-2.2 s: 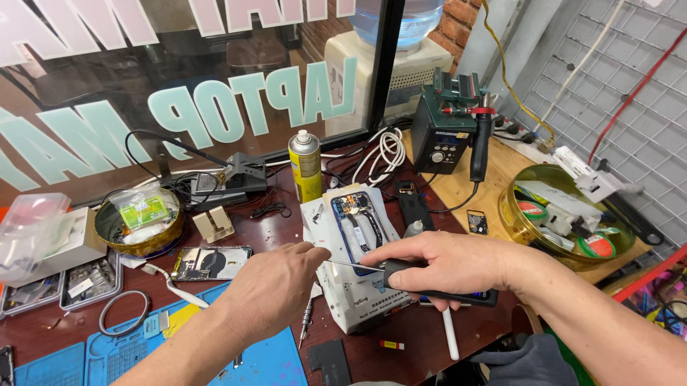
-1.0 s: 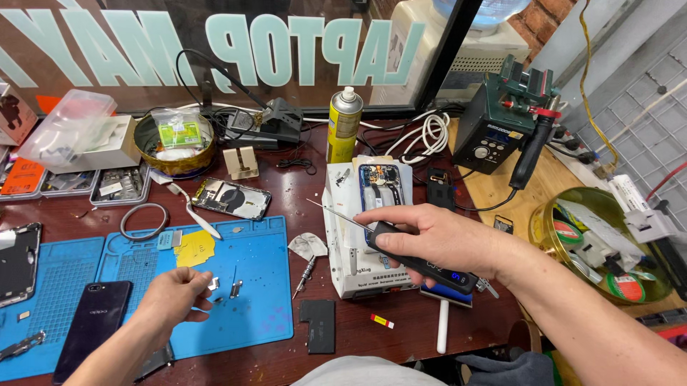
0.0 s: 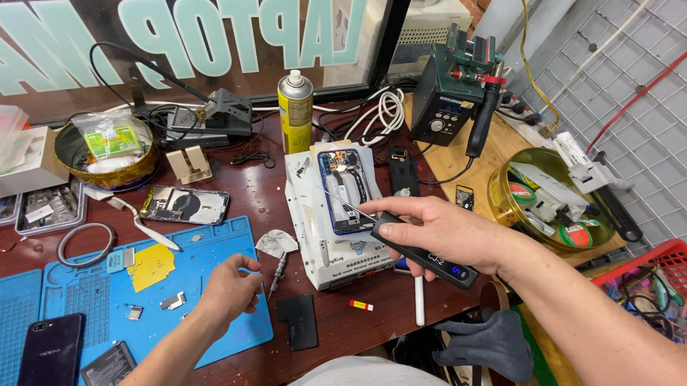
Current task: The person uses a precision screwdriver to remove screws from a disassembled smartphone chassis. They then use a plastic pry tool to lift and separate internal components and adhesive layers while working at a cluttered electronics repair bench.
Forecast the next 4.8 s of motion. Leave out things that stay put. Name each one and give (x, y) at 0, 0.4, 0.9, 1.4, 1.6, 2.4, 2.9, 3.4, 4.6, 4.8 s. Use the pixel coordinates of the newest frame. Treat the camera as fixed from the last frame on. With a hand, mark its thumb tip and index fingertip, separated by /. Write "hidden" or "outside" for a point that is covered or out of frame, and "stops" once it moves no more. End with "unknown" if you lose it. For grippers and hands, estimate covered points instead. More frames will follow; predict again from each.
black electric precision screwdriver: (419, 248) (396, 253) (339, 262) (278, 275) (286, 273) (428, 251) (433, 264) (463, 256) (452, 259) (454, 259)
left hand: (259, 278)/(260, 272) (253, 275)/(248, 262) (108, 362)/(97, 351) outside/(86, 367) outside/(61, 361) (332, 197)/(336, 200) (359, 204)/(346, 186) (359, 218)/(361, 210) (361, 203)/(358, 210) (362, 202)/(358, 209)
right hand: (377, 231)/(358, 210) (357, 239)/(336, 216) (300, 253)/(277, 230) (230, 277)/(209, 261) (239, 275)/(220, 261) (401, 220)/(390, 205) (399, 245)/(390, 225) (424, 231)/(415, 216) (415, 241)/(402, 226) (417, 239)/(403, 225)

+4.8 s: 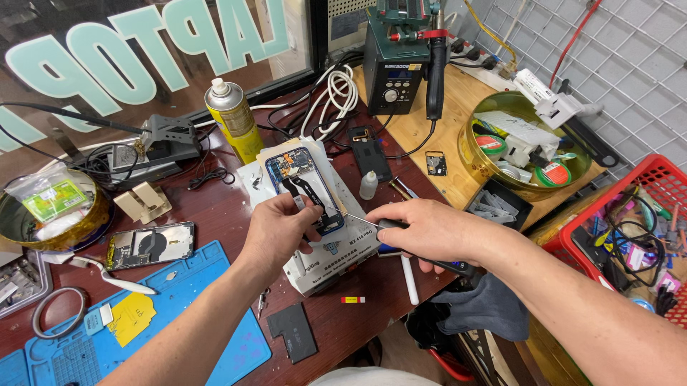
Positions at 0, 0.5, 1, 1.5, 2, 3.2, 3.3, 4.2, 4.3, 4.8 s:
black electric precision screwdriver: (423, 247) (418, 246) (416, 245) (413, 247) (415, 243) (406, 255) (406, 256) (397, 268) (395, 266) (400, 261)
right hand: (379, 237)/(366, 222) (377, 241)/(361, 228) (376, 239)/(362, 223) (372, 241)/(359, 224) (374, 238)/(361, 222) (366, 245)/(356, 229) (365, 245)/(354, 229) (359, 248)/(352, 231) (355, 245)/(352, 227) (363, 246)/(355, 225)

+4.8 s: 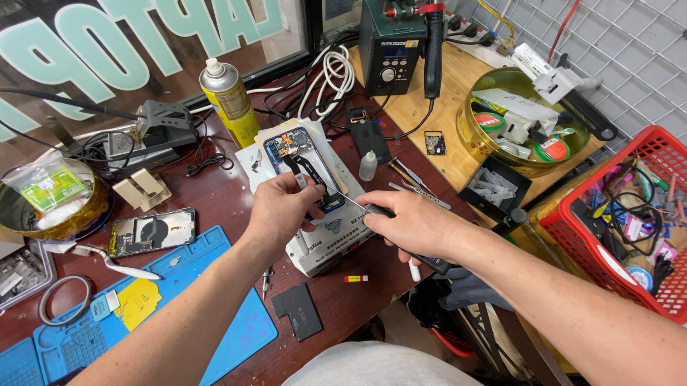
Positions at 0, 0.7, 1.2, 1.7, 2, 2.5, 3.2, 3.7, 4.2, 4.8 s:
black electric precision screwdriver: (403, 235) (396, 237) (395, 232) (393, 236) (393, 233) (391, 226) (379, 215) (383, 211) (377, 209) (392, 222)
right hand: (366, 220)/(356, 202) (359, 219)/(351, 204) (359, 216)/(350, 198) (356, 215)/(348, 198) (359, 216)/(347, 199) (358, 211)/(344, 195) (348, 199)/(338, 185) (351, 198)/(338, 183) (346, 195)/(333, 182) (360, 209)/(344, 194)

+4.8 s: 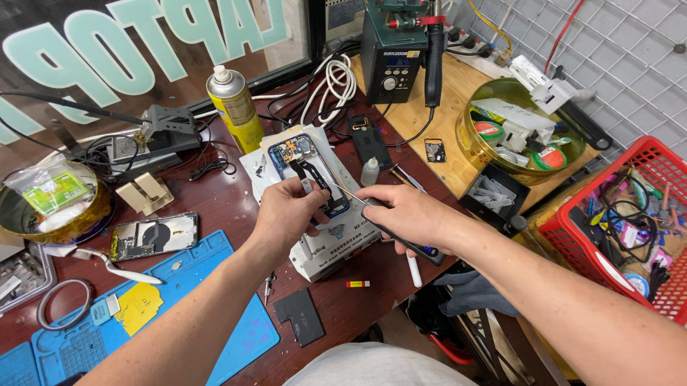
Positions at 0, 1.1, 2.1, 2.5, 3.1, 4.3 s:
black electric precision screwdriver: (399, 227) (395, 230) (254, 286) (202, 356) (228, 335) (287, 296)
left hand: (328, 193)/(326, 198) (328, 194)/(327, 199) (139, 296)/(148, 286) outside/(114, 378) outside outside
right hand: (368, 214)/(352, 198) (366, 215)/(352, 199) (208, 316)/(189, 291) outside/(135, 377) (186, 372)/(179, 355) (244, 326)/(229, 317)

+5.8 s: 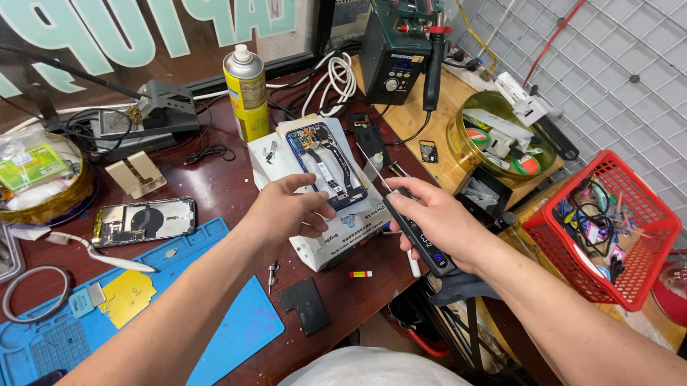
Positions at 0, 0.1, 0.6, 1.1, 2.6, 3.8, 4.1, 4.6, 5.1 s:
black electric precision screwdriver: (415, 232) (423, 233) (447, 179) (434, 145) (376, 143) (432, 149) (438, 158) (452, 161) (436, 174)
blue opened smartphone chassis: (325, 166) (325, 166) (337, 154) (355, 159) (343, 154) (351, 153) (352, 158) stops
left hand: (324, 198)/(315, 180) (332, 192)/(319, 175) (358, 176)/(349, 172) (349, 173)/(322, 162) (382, 152)/(307, 117) (356, 176)/(333, 142) (361, 177)/(335, 143) (363, 176)/(337, 156) (353, 171)/(339, 166)
right hand: (393, 198)/(384, 185) (399, 200)/(391, 189) (415, 163)/(400, 160) (409, 135)/(388, 130) (358, 142)/(352, 125) (414, 114)/(402, 125) (417, 122)/(405, 135) (431, 131)/(415, 139) (412, 145)/(397, 144)

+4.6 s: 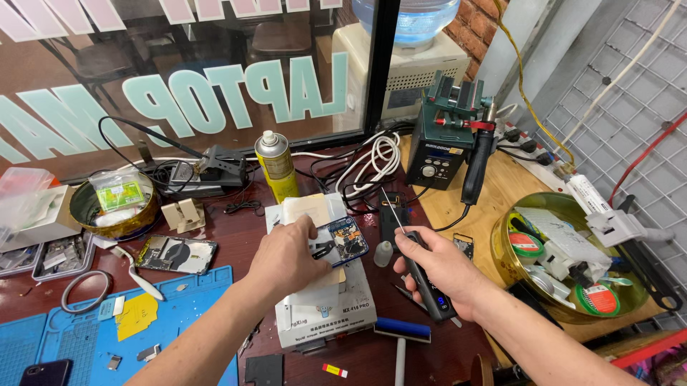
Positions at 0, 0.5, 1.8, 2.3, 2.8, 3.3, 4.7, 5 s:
black electric precision screwdriver: (425, 274) (401, 286) (371, 286) (367, 290) (368, 293) (368, 286) stops
left hand: (325, 268)/(308, 241) (312, 261)/(302, 252) (304, 278)/(296, 249) (301, 278)/(291, 250) stops
right hand: (400, 236)/(394, 239) (374, 248)/(373, 240) (338, 267)/(332, 245) (334, 270)/(328, 247) (334, 272)/(330, 249) (332, 268)/(326, 248) (339, 275)/(328, 251) (340, 272)/(326, 250)

